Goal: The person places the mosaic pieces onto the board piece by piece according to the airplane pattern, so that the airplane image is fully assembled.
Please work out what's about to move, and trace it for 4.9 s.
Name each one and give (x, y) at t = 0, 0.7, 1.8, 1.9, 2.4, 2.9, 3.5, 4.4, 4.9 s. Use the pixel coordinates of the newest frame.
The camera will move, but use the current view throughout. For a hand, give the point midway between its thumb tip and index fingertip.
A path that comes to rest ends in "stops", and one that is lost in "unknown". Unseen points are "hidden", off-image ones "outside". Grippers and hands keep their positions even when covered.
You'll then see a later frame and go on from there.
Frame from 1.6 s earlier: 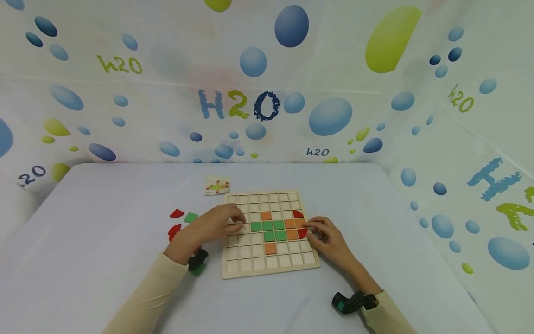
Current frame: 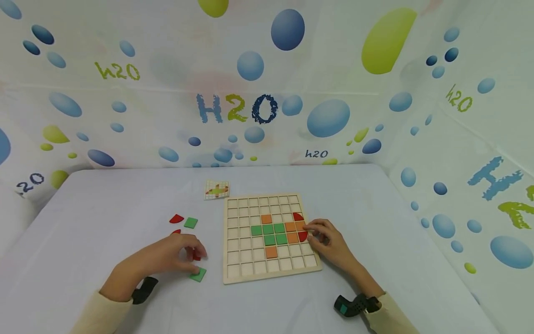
green square tile: (199, 274) (198, 274) (213, 263) (215, 261) (227, 253) (240, 249) (249, 245) (257, 245) (260, 245)
left hand: (197, 266) (195, 277) (207, 265) (209, 264) (223, 255) (235, 253) (245, 247) (249, 245) (252, 246)

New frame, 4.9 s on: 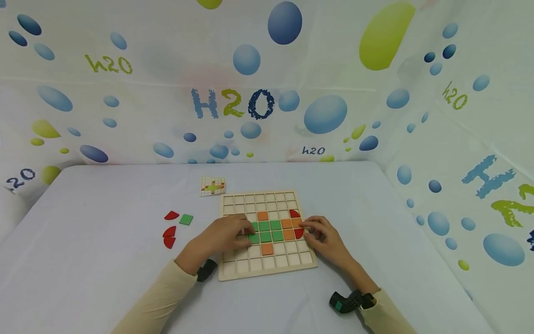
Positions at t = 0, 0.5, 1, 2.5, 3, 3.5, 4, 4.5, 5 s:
green square tile: (186, 219) (186, 219) (186, 219) (186, 221) (186, 221) (187, 221) (194, 221) (206, 228) (219, 233)
left hand: (245, 240) (238, 239) (228, 236) (191, 226) (188, 224) (185, 224) (190, 221) (202, 228) (214, 236)

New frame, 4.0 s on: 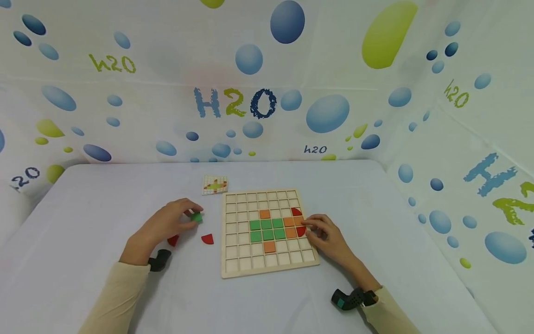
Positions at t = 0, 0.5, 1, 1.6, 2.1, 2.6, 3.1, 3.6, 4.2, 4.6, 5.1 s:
green square tile: (196, 218) (208, 225) (221, 230) (231, 235) (239, 239) (244, 238) stops
left hand: (193, 218) (204, 226) (216, 233) (225, 237) (234, 243) (239, 242) (239, 241) (230, 236) (214, 236) (206, 241) (205, 242)

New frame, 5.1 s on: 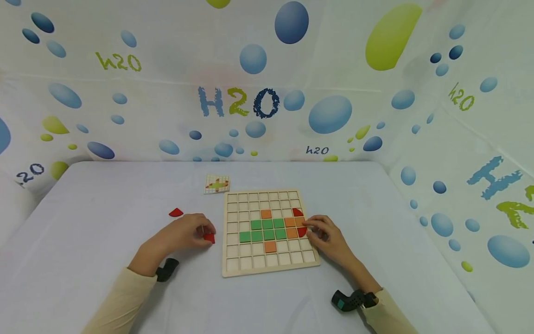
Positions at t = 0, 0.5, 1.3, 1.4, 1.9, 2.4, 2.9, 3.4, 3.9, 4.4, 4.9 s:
red quarter-circle tile: (209, 238) (217, 236) (233, 242) (235, 243) (245, 247) (253, 251) (263, 257) (266, 260) (271, 259) stops
left hand: (206, 240) (214, 238) (228, 245) (231, 245) (242, 249) (250, 252) (259, 259) (259, 259) (263, 259) (266, 259) (261, 257)

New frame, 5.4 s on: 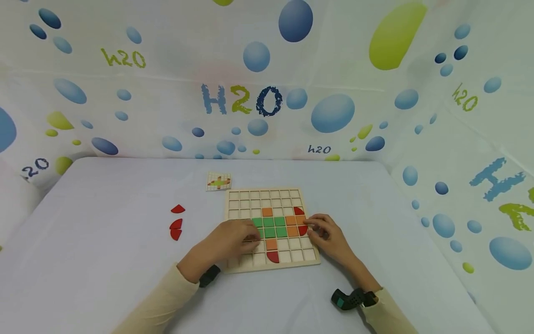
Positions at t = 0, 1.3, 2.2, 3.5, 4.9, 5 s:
red quarter-circle tile: (178, 209) (178, 209) (177, 210) (184, 211) (221, 204) (225, 203)
left hand: (252, 244) (211, 224) (180, 209) (181, 212) (219, 205) (223, 205)

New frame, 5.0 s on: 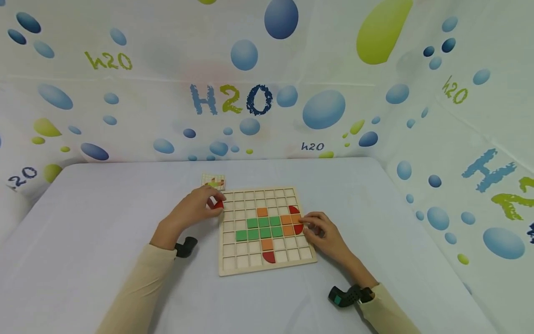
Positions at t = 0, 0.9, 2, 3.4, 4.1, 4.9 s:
red quarter-circle tile: (218, 205) (249, 202) (259, 203) stops
left hand: (217, 206) (248, 205) (257, 205) (256, 204) (247, 206) (228, 209)

